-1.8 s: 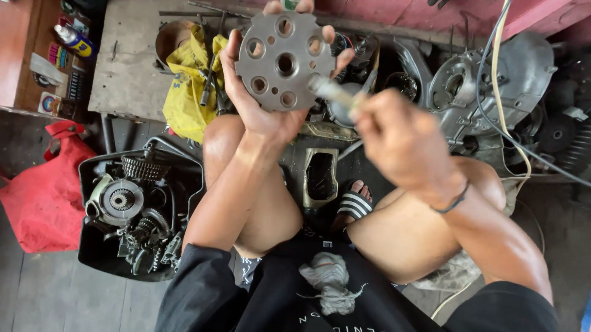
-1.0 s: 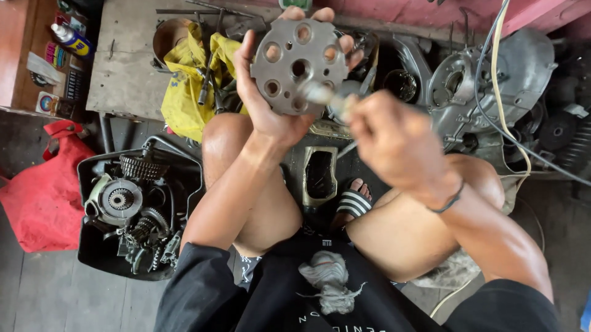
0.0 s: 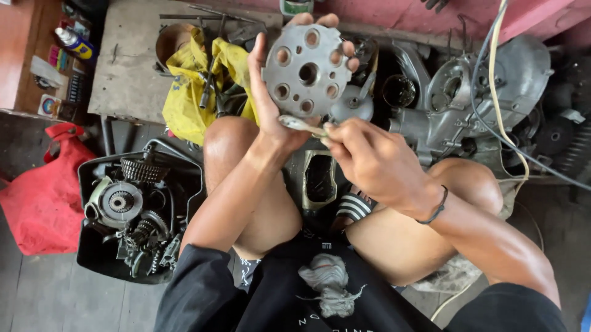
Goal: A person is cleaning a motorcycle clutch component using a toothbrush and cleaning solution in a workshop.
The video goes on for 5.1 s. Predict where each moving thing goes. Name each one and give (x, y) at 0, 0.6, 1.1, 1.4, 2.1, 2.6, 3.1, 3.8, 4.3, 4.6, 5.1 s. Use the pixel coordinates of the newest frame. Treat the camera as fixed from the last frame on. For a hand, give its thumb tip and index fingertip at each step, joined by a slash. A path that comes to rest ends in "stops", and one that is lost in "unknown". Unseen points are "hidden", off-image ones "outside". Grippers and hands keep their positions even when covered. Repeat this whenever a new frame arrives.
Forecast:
round metal clutch plate with holes: (307, 72) (310, 70) (310, 72) (310, 71) (321, 77) (299, 64) (290, 64) (287, 62) (299, 71) (302, 71) (304, 74)
white and green toothbrush: (315, 130) (326, 117) (322, 126) (326, 122) (322, 121) (323, 120) (331, 113) (323, 127) (322, 126) (327, 121) (325, 119)
left hand: (261, 38)/(309, 16) (265, 40)/(312, 12) (267, 34)/(303, 21) (264, 34)/(304, 17) (268, 35)/(312, 21) (248, 30)/(292, 13) (232, 34)/(274, 19) (231, 31)/(271, 15) (244, 34)/(288, 22) (250, 34)/(291, 22) (252, 35)/(294, 24)
right hand: (341, 135)/(344, 132) (344, 132)/(349, 125) (341, 138)/(341, 130) (345, 137)/(347, 128) (340, 134)/(344, 125) (343, 134)/(348, 124) (348, 129)/(351, 121) (344, 138)/(345, 129) (346, 132)/(349, 130) (351, 130)/(351, 122) (349, 121)/(354, 121)

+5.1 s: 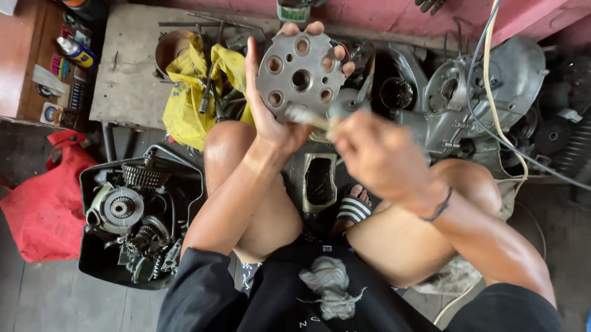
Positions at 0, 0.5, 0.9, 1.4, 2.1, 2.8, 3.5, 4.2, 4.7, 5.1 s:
white and green toothbrush: (322, 123) (345, 97) (316, 127) (332, 111) (319, 124) (336, 101) (312, 130) (331, 108) (312, 127) (338, 103)
left hand: (251, 42)/(291, 31) (253, 39)/(294, 29) (254, 41)/(293, 32) (251, 41)/(292, 31) (247, 41)/(288, 29) (254, 41)/(300, 32) (255, 44)/(300, 35) (254, 42)/(300, 32) (254, 42)/(299, 32) (265, 41)/(312, 33)
right hand: (346, 124)/(351, 124) (355, 116)/(361, 112) (341, 129)/(346, 130) (348, 119)/(351, 119) (337, 129)/(342, 129) (348, 119)/(350, 113) (338, 134)/(339, 131) (343, 120)/(348, 119) (335, 129)/(339, 129) (347, 117)/(351, 111)

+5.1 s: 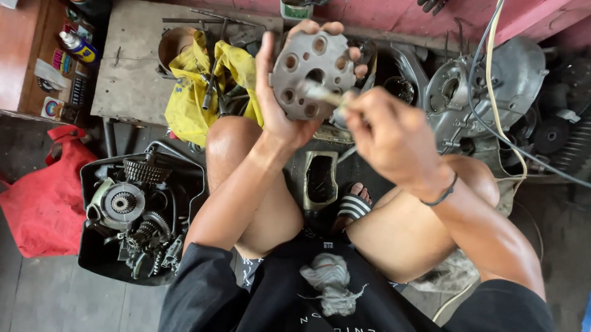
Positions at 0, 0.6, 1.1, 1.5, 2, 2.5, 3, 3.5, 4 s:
white and green toothbrush: (340, 100) (348, 92) (345, 92) (372, 66) (356, 84) (344, 93) (351, 91) (363, 80) (373, 68)
left hand: (267, 38)/(314, 29) (282, 41)/(325, 32) (277, 42)/(320, 32) (261, 47)/(312, 23) (258, 44)/(310, 28) (261, 44)/(311, 31) (257, 44)/(309, 29) (256, 46)/(307, 32) (261, 46)/(310, 35)
right hand: (349, 115)/(353, 108) (354, 105)/(361, 103) (360, 103)/(367, 97) (375, 87)/(383, 84) (366, 96)/(374, 90) (360, 105)/(366, 97) (368, 97)/(372, 93) (375, 92)/(384, 89) (378, 88)/(384, 83)

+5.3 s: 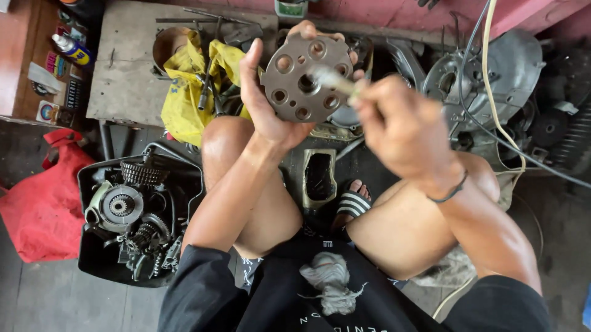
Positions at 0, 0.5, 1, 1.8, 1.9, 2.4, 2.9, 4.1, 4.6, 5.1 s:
white and green toothbrush: (347, 88) (347, 90) (342, 97) (346, 95) (367, 73) (357, 83) (349, 91) (359, 83) (364, 80) (370, 69)
left hand: (255, 47)/(309, 36) (255, 48)/(307, 36) (257, 50)/(308, 38) (259, 49)/(311, 38) (256, 49)/(308, 36) (252, 49)/(307, 37) (255, 50)/(306, 41) (263, 56)/(314, 21) (267, 58)/(313, 32) (264, 61)/(311, 33)
right hand: (359, 97)/(368, 93) (361, 100)/(370, 96) (364, 103)/(367, 97) (368, 99)/(371, 96) (376, 92)/(381, 90) (368, 93)/(375, 89) (363, 100)/(370, 94) (371, 90)/(383, 90) (374, 89)/(386, 87) (378, 85)/(388, 84)

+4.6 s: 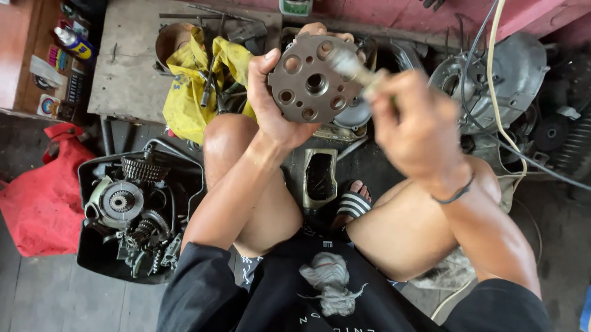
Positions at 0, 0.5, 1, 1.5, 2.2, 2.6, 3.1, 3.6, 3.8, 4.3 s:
round metal clutch plate with holes: (315, 81) (314, 83) (316, 83) (315, 83) (302, 75) (305, 73) (297, 68) (292, 65) stops
white and green toothbrush: (366, 78) (373, 68) (373, 70) (368, 73) (350, 93) (340, 107) (349, 99) (357, 97) (366, 89) (351, 101)
left hand: (268, 56)/(315, 30) (265, 59)/(314, 31) (267, 58)/(318, 32) (267, 58)/(316, 30) (256, 52)/(301, 20) (258, 51)/(304, 18) (248, 50)/(289, 14) (241, 49)/(283, 11) stops
right hand: (376, 88)/(388, 86) (379, 84)/(390, 83) (380, 86)/(389, 83) (375, 90)/(379, 89) (358, 103)/(365, 102) (356, 105)/(361, 109) (363, 108)/(368, 103) (370, 108)/(375, 101) (369, 103)/(374, 103) (362, 113)/(368, 108)

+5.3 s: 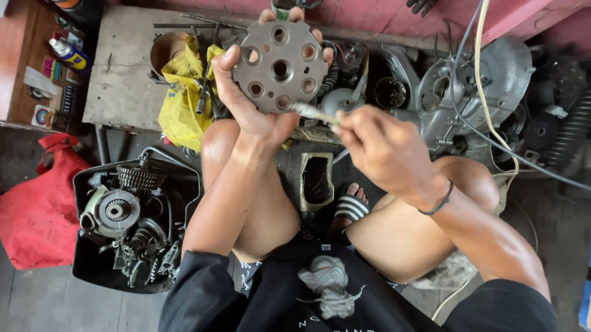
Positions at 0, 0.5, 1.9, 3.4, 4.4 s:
round metal clutch plate with holes: (280, 68) (281, 68) (285, 69) (290, 72) (320, 89)
white and green toothbrush: (329, 118) (341, 108) (337, 111) (342, 103) (354, 89)
left hand: (231, 53)/(270, 14) (230, 51)/(266, 10) (238, 51)/(276, 16) (243, 53)/(281, 20) (281, 61)/(327, 41)
right hand: (351, 119)/(356, 121) (357, 110)/(363, 112) (353, 116)/(358, 111) (360, 104)/(366, 103) (370, 100)/(378, 94)

